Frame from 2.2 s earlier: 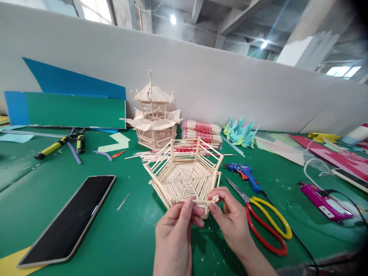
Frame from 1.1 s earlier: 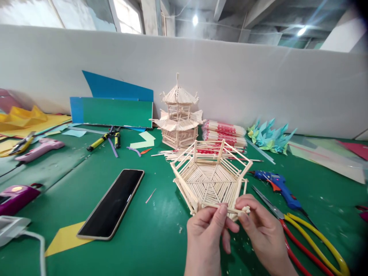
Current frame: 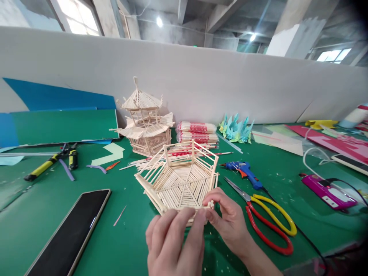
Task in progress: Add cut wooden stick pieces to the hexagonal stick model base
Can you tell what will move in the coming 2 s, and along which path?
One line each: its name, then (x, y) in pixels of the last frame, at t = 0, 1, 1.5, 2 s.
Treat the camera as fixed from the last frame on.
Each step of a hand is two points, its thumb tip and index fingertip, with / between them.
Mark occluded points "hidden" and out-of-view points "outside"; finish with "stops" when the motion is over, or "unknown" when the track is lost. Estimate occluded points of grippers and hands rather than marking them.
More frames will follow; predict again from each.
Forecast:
short wooden stick: (195, 209) (208, 227) (217, 239) (205, 219)
right hand: (206, 210)/(204, 208) (247, 205)/(244, 196) (270, 212)/(265, 206) unknown

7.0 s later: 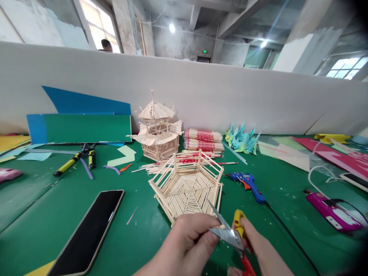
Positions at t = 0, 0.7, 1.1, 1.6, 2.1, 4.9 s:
short wooden stick: (221, 227) hidden hidden (216, 247) (216, 244) (216, 251)
red and yellow scissors: (237, 241) hidden hidden (234, 266) (234, 260) (249, 273)
left hand: (217, 234)/(226, 232) (210, 243)/(223, 248) (214, 246)/(227, 258) (218, 250)/(227, 267) (212, 250)/(233, 258) (218, 259)/(227, 268)

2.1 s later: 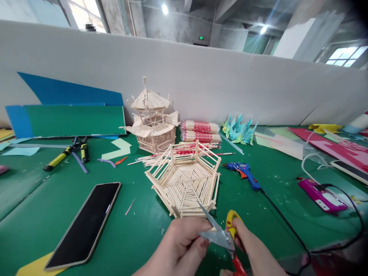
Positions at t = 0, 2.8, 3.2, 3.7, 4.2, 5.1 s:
short wooden stick: (213, 229) (213, 236) (215, 238) (217, 240) (219, 243) (194, 230)
red and yellow scissors: (230, 242) (244, 253) (241, 252) (240, 256) (257, 207) (251, 206)
left hand: (209, 235)/(229, 241) (215, 243)/(223, 250) (205, 247)/(218, 254) (210, 247)/(220, 254) (217, 249)/(228, 246) (198, 231)/(203, 230)
right hand: (222, 230)/(222, 238) outside/(240, 236) (238, 272)/(235, 240) outside/(232, 247) (254, 216)/(257, 207) (213, 231)/(208, 230)

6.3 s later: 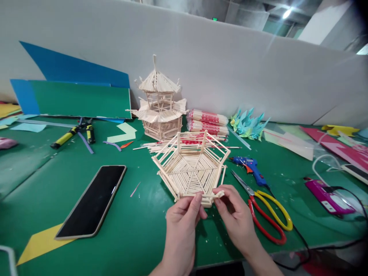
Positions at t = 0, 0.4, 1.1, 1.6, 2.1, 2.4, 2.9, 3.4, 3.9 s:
right hand: (217, 200)/(213, 196) (216, 199)/(212, 195) (215, 197)/(211, 196) (216, 198)/(211, 198) (216, 196)/(212, 197) (217, 197)/(212, 199) (216, 197)/(213, 199) (217, 197)/(213, 199) (216, 199)/(214, 187)

